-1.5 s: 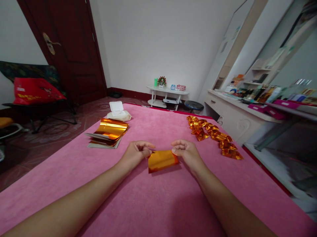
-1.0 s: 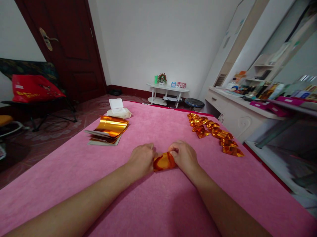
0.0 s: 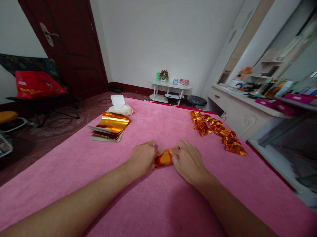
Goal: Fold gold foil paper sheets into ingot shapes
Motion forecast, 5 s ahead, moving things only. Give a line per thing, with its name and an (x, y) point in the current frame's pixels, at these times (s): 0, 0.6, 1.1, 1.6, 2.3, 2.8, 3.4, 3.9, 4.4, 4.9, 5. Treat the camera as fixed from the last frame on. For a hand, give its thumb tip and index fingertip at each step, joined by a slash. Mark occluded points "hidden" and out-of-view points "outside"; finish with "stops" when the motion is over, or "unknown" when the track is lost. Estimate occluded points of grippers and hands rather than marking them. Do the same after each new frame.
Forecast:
gold foil paper sheet with pale backing: (164, 159) (172, 160) (165, 170) (172, 157) (167, 158) (172, 141) (170, 144) (163, 138) (167, 144) stops
left hand: (158, 159)/(160, 158) (156, 151)/(168, 147) (167, 155)/(163, 162) (159, 139)/(159, 138) (165, 147)/(165, 157) (171, 159)/(173, 148) (174, 151)/(170, 155) (164, 146)/(160, 149) (157, 136)/(159, 145) (155, 134)/(160, 137) (156, 137)/(160, 136)
right hand: (174, 154)/(174, 157) (177, 149)/(174, 151) (171, 154)/(168, 159) (181, 146)/(178, 149) (174, 154)/(173, 140) (179, 146)/(179, 150) (170, 151)/(170, 155) (194, 138)/(190, 144) (175, 148)/(175, 156) (175, 148)/(177, 160) (176, 147)/(178, 159)

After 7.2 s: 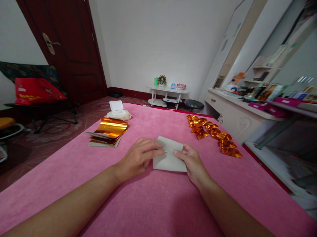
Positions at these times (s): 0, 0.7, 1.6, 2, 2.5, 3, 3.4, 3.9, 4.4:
gold foil paper sheet with pale backing: (169, 155) (170, 163) (169, 159) (169, 158) (168, 157) (167, 156) (169, 148) (168, 147) (166, 145)
left hand: (150, 154)/(165, 152) (153, 167)/(169, 162) (169, 174)/(168, 168) (162, 161)/(156, 167) (162, 165)/(160, 145) (163, 162)/(160, 142) (161, 151)/(160, 151) (159, 151)/(157, 135) (161, 152)/(159, 149)
right hand: (174, 151)/(176, 146) (188, 168)/(175, 163) (181, 161)/(184, 169) (178, 161)/(182, 165) (178, 163)/(182, 163) (176, 159)/(181, 159) (178, 152)/(183, 153) (178, 151)/(183, 153) (179, 149)/(176, 151)

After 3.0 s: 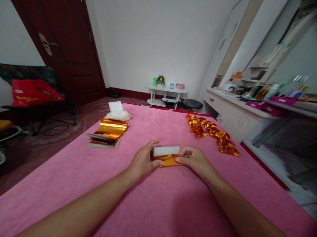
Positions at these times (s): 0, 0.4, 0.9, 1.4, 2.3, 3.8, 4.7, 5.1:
gold foil paper sheet with pale backing: (167, 156) (168, 148) (168, 146) (166, 145) (168, 147) stops
left hand: (163, 162)/(160, 142) (161, 150)/(160, 151) (159, 151)/(157, 135) (161, 152)/(159, 149) (161, 150)/(162, 150) (160, 149)/(158, 152) (159, 150)/(152, 151) (159, 150)/(152, 148)
right hand: (176, 159)/(181, 158) (178, 151)/(183, 152) (178, 151)/(183, 152) (178, 148)/(176, 150) (179, 149)/(181, 152) (179, 150)/(185, 154) (178, 151)/(182, 149) (178, 151)/(181, 144)

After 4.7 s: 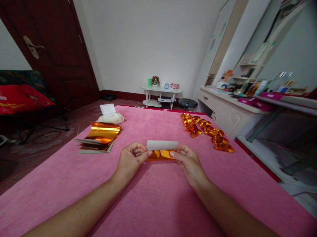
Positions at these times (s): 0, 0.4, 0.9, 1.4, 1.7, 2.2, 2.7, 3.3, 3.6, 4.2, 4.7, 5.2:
gold foil paper sheet with pale backing: (162, 150) (162, 150) (161, 151) (159, 150) (158, 149) (159, 148) (160, 148) (161, 149) (161, 151) (160, 157) (162, 158) (160, 157)
left hand: (152, 153)/(145, 154) (152, 152)/(145, 151) (151, 155)/(160, 153) (150, 153)/(157, 149) (149, 151)/(156, 147) (150, 152)/(156, 147) (151, 152)/(158, 148) (151, 153)/(157, 149) (153, 154)/(157, 150) (151, 161)/(154, 154) (153, 163)/(168, 157) (150, 162)/(163, 157)
right hand: (172, 152)/(176, 149) (171, 152)/(175, 144) (170, 153)/(175, 151) (170, 153)/(172, 148) (170, 152)/(171, 151) (173, 150)/(172, 150) (174, 149)/(175, 152) (174, 148)/(176, 153) (172, 151)/(176, 154) (173, 159)/(174, 154) (173, 159)/(167, 160) (160, 162)/(168, 160)

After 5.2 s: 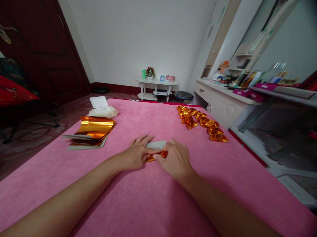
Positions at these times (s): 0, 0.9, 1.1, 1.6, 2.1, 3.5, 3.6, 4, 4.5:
gold foil paper sheet with pale backing: (157, 149) (157, 151) (157, 151) (156, 150) (159, 145) (158, 140) (158, 140) (161, 139) (160, 137)
left hand: (147, 156)/(159, 150) (154, 162)/(157, 149) (155, 162)/(158, 149) (152, 164)/(155, 134) (155, 149)/(154, 134) (150, 139)/(142, 123) (150, 139)/(147, 123) (156, 149)/(157, 137) (153, 140)/(155, 140)
right hand: (156, 154)/(164, 153) (165, 153)/(165, 153) (164, 157)/(166, 152) (168, 156)/(166, 146) (168, 148)/(170, 149) (171, 143)/(170, 137) (170, 144)/(170, 140) (173, 141)/(174, 140) (174, 140)/(170, 146)

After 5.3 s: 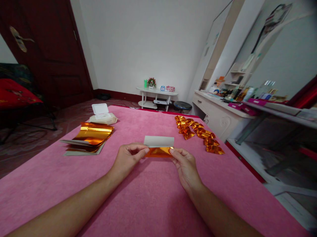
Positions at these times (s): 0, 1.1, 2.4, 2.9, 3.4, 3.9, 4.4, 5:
gold foil paper sheet with pale backing: (159, 147) (158, 150) (159, 157) (158, 157) (156, 154) (155, 157) (155, 157) (161, 158)
left hand: (150, 150)/(150, 150) (148, 151)/(144, 153) (152, 163)/(160, 161) (154, 165)/(161, 164) (149, 163)/(162, 165) (146, 158)/(150, 161) (144, 161)/(145, 157) (150, 171)/(152, 170)
right hand: (172, 150)/(172, 153) (169, 152)/(174, 151) (169, 160)/(159, 158) (166, 160)/(162, 160) (160, 158)/(161, 153) (162, 162)/(162, 150) (168, 165)/(165, 157) (152, 173)/(149, 153)

